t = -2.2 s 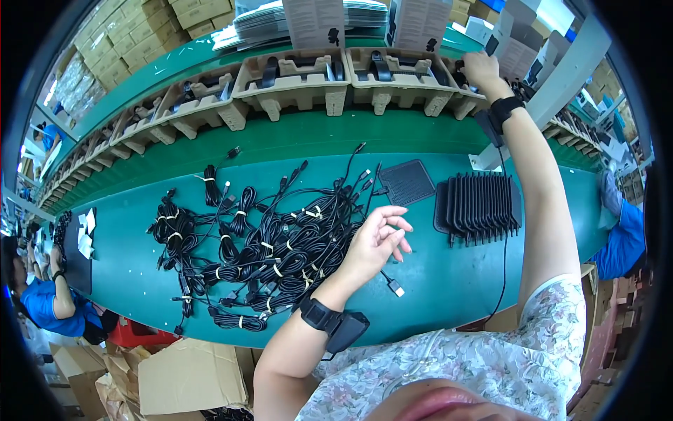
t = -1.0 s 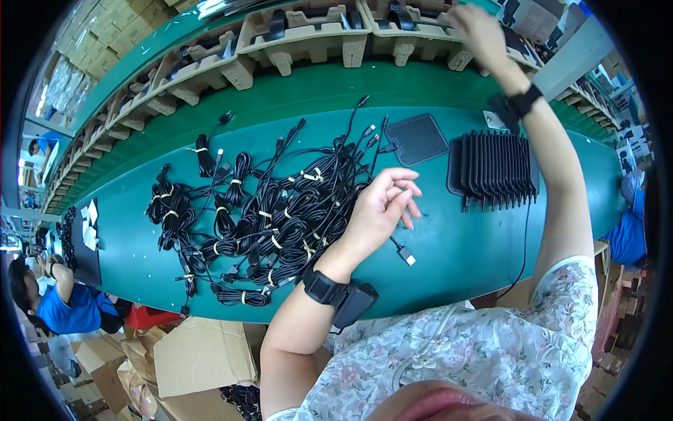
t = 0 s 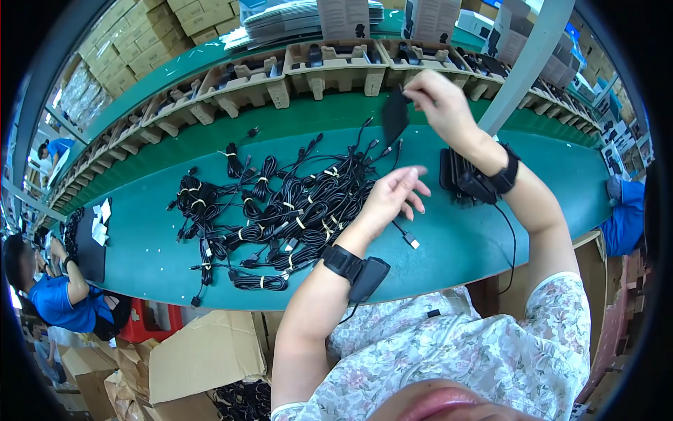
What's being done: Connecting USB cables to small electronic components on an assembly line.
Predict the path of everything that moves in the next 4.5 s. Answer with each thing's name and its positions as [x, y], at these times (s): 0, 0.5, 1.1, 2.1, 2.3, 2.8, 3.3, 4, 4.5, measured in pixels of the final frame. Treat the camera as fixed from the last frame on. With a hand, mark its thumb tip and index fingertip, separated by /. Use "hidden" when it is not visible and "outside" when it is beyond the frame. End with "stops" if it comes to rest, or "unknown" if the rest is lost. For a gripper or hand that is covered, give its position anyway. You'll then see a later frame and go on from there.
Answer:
black square mesh pop filter: [394, 116] [408, 147] [454, 50] hidden hidden hidden [509, 60] [509, 60] hidden
coiled black USB cable: [233, 160] [233, 160] [233, 160] [256, 157] [262, 162] [362, 90] [420, 163] [446, 74] [453, 43]
left hand: [413, 169]/[425, 178] [404, 172]/[408, 174] [417, 179]/[419, 176] [437, 176]/[441, 183] [430, 182]/[432, 183] [411, 151]/[402, 134] [429, 171]/[398, 132] [429, 204]/[429, 218] [407, 186]/[414, 186]
right hand: [411, 103]/[411, 94] [421, 137]/[423, 122] [455, 42]/[460, 38] [262, 147]/[243, 151] [276, 150]/[261, 144] [377, 90]/[370, 92] [437, 163]/[435, 154] [437, 227]/[417, 198] [453, 30]/[462, 36]

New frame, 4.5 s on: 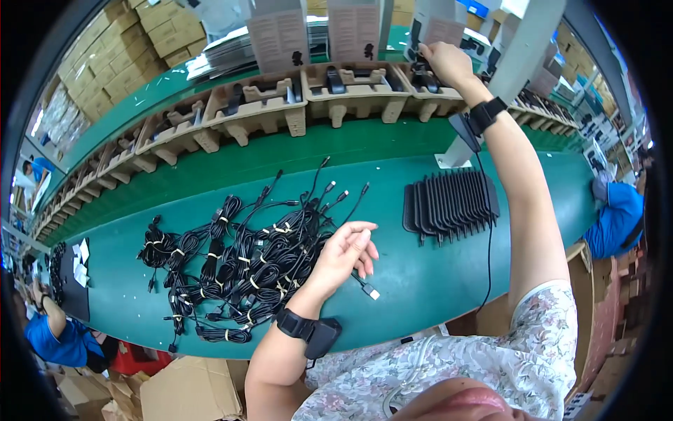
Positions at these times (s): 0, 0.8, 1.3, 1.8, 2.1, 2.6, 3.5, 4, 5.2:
black square mesh pop filter: hidden hidden hidden hidden [430, 230] [430, 230] [475, 194] [455, 144] [427, 51]
coiled black USB cable: [224, 216] [224, 216] [224, 216] [250, 180] [326, 174] [334, 206] [348, 240] [351, 241] [352, 250]
left hand: [366, 234]/[375, 229] [370, 231]/[376, 227] [375, 227]/[380, 225] [378, 222]/[379, 218] [322, 205]/[304, 184] [348, 214]/[346, 208] [369, 231]/[371, 240] [373, 236]/[373, 243] [357, 228]/[356, 211]
right hand: [420, 48]/[429, 54] [410, 73]/[414, 70] [253, 178]/[240, 174] [268, 181]/[258, 170] [346, 185]/[347, 170] [418, 166]/[413, 151] [473, 193]/[485, 189] [468, 138]/[469, 130] [444, 39]/[452, 29]

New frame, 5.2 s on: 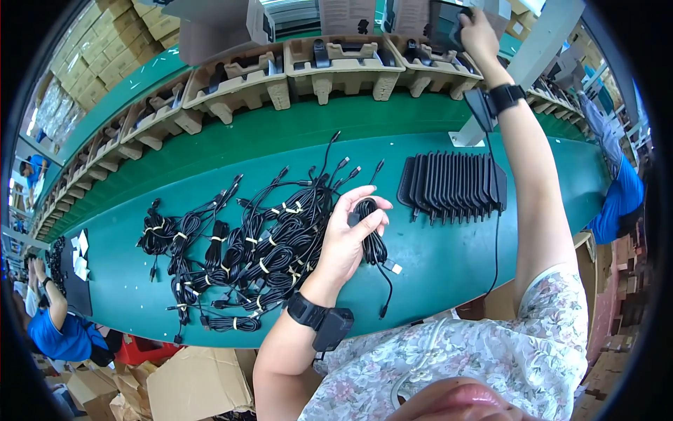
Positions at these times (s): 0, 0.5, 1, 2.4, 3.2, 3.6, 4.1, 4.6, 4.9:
black square mesh pop filter: [446, 25] [442, 52] [463, 70] [463, 70] hidden hidden hidden hidden hidden
black square mesh pop filter: [498, 185] [498, 185] [498, 185] [498, 185] [498, 185] [498, 185] [498, 185] [499, 181] [456, 199]
coiled black USB cable: [370, 232] [364, 224] [345, 212] [384, 200] hidden hidden hidden hidden hidden
left hand: [375, 208]/[374, 188] [362, 204]/[370, 194] [327, 186]/[341, 170] [395, 218]/[388, 190] [383, 221]/[370, 193] [376, 221]/[371, 198] [374, 215]/[375, 195] [374, 214]/[374, 196] [401, 219]/[394, 198]
right hand: [463, 15]/[471, 6] [459, 50]/[463, 47] [366, 209]/[365, 209] [403, 211]/[388, 194] [437, 46]/[438, 46] [429, 50]/[434, 46] [493, 160]/[487, 134] [497, 178]/[500, 148] [444, 185]/[437, 152]

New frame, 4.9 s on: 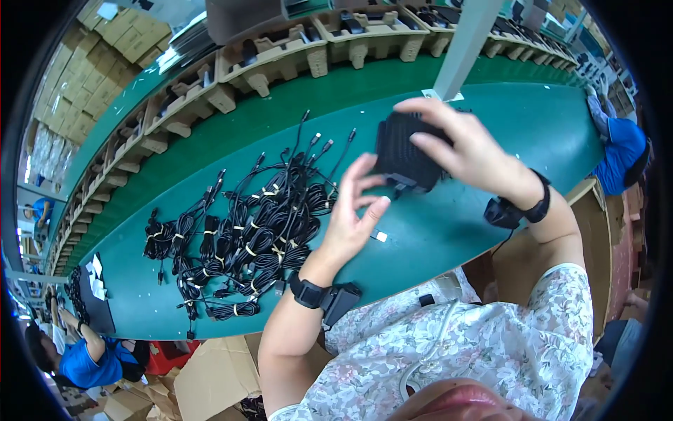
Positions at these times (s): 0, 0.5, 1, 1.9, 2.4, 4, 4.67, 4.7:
black square mesh pop filter: [412, 151] [329, 76] [390, 13] hidden hidden [464, 6] stops
coiled black USB cable: [209, 237] [209, 237] [209, 237] [209, 237] hidden [390, 141] [384, 153] [375, 154]
left hand: [380, 186]/[371, 165] [351, 178]/[372, 178] [350, 178]/[367, 180] [351, 183]/[360, 183] [397, 180]/[404, 185] [386, 171]/[402, 180] [375, 176]/[363, 150] [377, 179]/[376, 159]
right hand: [418, 143]/[403, 109] [351, 63]/[352, 59] [404, 4]/outside [326, 26]/[324, 19] [231, 236]/[223, 228] [398, 140]/[386, 119] [390, 163]/[378, 139] [381, 174]/[369, 149]

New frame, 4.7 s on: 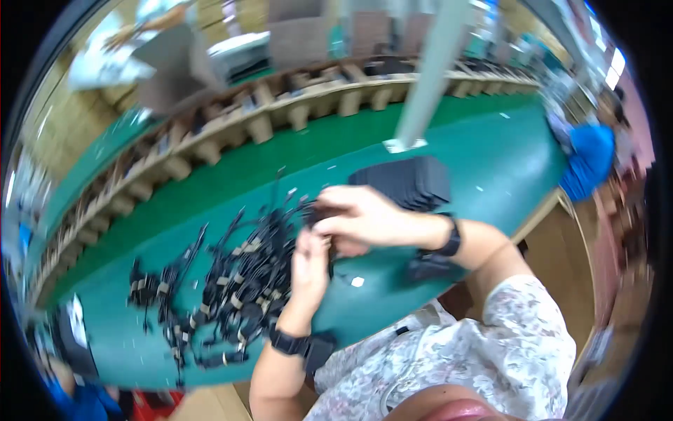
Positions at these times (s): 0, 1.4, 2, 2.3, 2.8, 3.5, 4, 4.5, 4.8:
black square mesh pop filter: [436, 180] [436, 180] [436, 180] [436, 180] [428, 173] [317, 229] [318, 67] [366, 60] hidden
left hand: [322, 236]/[321, 218] [324, 244]/[330, 241] [325, 243]/[332, 240] [319, 234]/[325, 234] [317, 225]/[321, 226] [338, 238]/[342, 243] [310, 240]/[300, 222] [316, 246]/[308, 229] [326, 242]/[322, 231]
right hand: [323, 232]/[313, 211] [369, 65]/[375, 64] [365, 65]/[359, 62] [382, 142]/[368, 125] [430, 184]/[426, 139] [369, 192]/[366, 160] [328, 63]/[333, 54] [376, 60]/[381, 53] [322, 64]/[315, 53]

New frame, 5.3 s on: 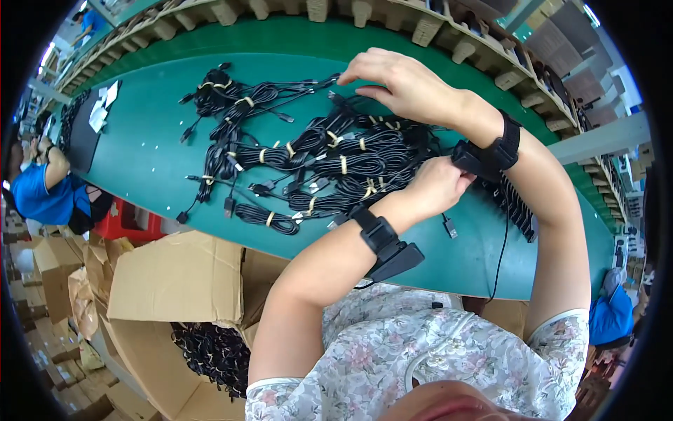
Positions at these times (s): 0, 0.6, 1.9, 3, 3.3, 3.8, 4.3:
black square mesh pop filter: [537, 210] [537, 210] [537, 210] [537, 210] [537, 210] [535, 209] [516, 165]
coiled black USB cable: [331, 132] [312, 144] [563, 79] hidden hidden hidden hidden
left hand: [469, 181]/[468, 176] [468, 174]/[474, 160] [459, 174]/[459, 147] [454, 170]/[456, 151] [452, 167]/[454, 149] [455, 165]/[456, 150] [477, 170]/[477, 169]
right hand: [364, 90]/[349, 80] [323, 142]/[314, 121] [566, 75]/[570, 76] [532, 74]/[532, 60] [538, 193]/[543, 167] [525, 218]/[545, 191] [522, 157]/[512, 127]

